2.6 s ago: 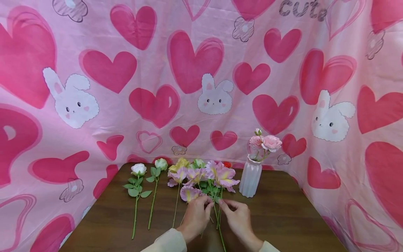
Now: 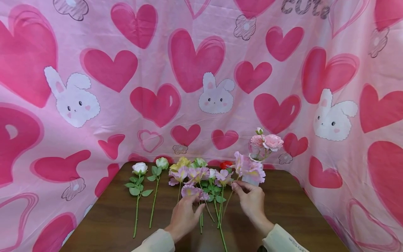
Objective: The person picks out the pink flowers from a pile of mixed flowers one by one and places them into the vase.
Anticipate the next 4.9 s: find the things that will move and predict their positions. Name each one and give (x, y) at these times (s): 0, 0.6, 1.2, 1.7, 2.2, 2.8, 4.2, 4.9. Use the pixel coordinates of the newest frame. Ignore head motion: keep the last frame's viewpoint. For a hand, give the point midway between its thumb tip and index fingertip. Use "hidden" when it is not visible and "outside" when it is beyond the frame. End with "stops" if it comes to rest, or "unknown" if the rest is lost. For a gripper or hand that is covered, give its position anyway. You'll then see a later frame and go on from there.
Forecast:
pink and yellow iris flower: (247, 171) (260, 157) (268, 149) (275, 141) (276, 142) (271, 147) (262, 149) (262, 149)
left hand: (203, 204) (196, 209) (193, 210) stops
right hand: (235, 185) (249, 171) (260, 158) (268, 147) (269, 146) (264, 152) (256, 170) (249, 175)

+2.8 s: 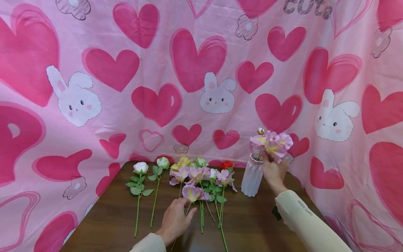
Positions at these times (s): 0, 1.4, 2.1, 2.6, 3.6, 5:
pink and yellow iris flower: (272, 147) (263, 150) stops
left hand: (194, 210) (194, 211) (193, 212) (190, 211) (181, 205) (178, 209)
right hand: (266, 152) (257, 170) (250, 176) (244, 189) (238, 204) (238, 211)

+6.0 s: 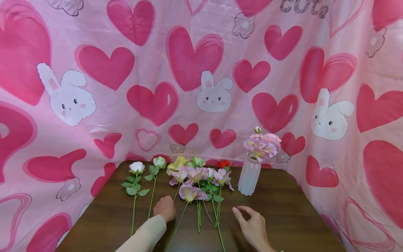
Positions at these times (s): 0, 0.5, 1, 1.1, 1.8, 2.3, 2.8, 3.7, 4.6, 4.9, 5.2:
pink and yellow iris flower: (179, 176) (175, 174) (177, 166) (177, 165) (185, 161) (193, 161) (203, 165) (219, 169) (229, 172) (230, 173) (231, 175)
left hand: (171, 212) (168, 210) (168, 205) (168, 204) (179, 202) (185, 205) (193, 207) (204, 212) (211, 214) stops
right hand: (235, 211) (235, 211) (234, 211) (234, 211) (233, 210) (233, 210) (234, 211) (229, 209) (224, 207) (222, 206) (220, 205)

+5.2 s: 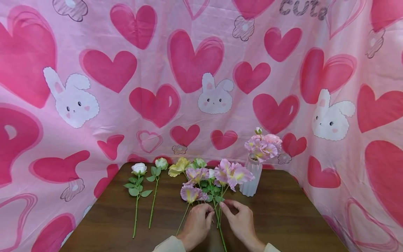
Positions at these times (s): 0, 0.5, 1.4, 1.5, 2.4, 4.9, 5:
pink and yellow iris flower: (232, 175) (233, 177) (235, 178) (235, 178) (255, 167) (264, 148) (264, 148)
left hand: (214, 216) (214, 217) (216, 217) (216, 216) (209, 215) (203, 217) (203, 217)
right hand: (222, 206) (221, 202) (222, 201) (223, 201) (239, 179) (258, 155) (259, 157)

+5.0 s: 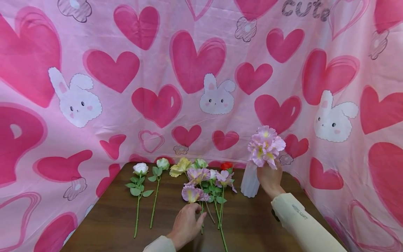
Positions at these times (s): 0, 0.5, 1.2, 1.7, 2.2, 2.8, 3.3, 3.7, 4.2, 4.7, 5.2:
pink and yellow iris flower: (266, 148) (262, 151) (249, 146) stops
left hand: (205, 217) (205, 217) (204, 217) (204, 216) (202, 217) (195, 217) (188, 218) (186, 220) (181, 228) (178, 230) (176, 229)
right hand: (261, 158) (260, 158) (255, 162) (253, 163) (249, 170) (245, 184) (242, 196) (239, 204) (238, 210) stops

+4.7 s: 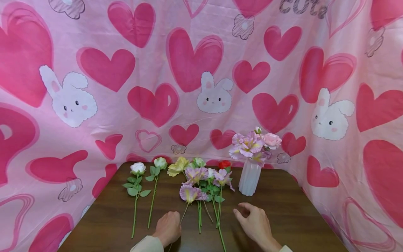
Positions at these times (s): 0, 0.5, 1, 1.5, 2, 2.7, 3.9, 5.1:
pink and yellow iris flower: (190, 194) (190, 195) (191, 196) (190, 188) (192, 181) (203, 179) (222, 180) (236, 183)
left hand: (176, 230) (173, 229) (172, 233) (171, 226) (175, 218) (189, 217) (206, 219) (217, 221)
right hand: (236, 211) (236, 212) (236, 213) (235, 213) (234, 212) (234, 213) (230, 212) (224, 206)

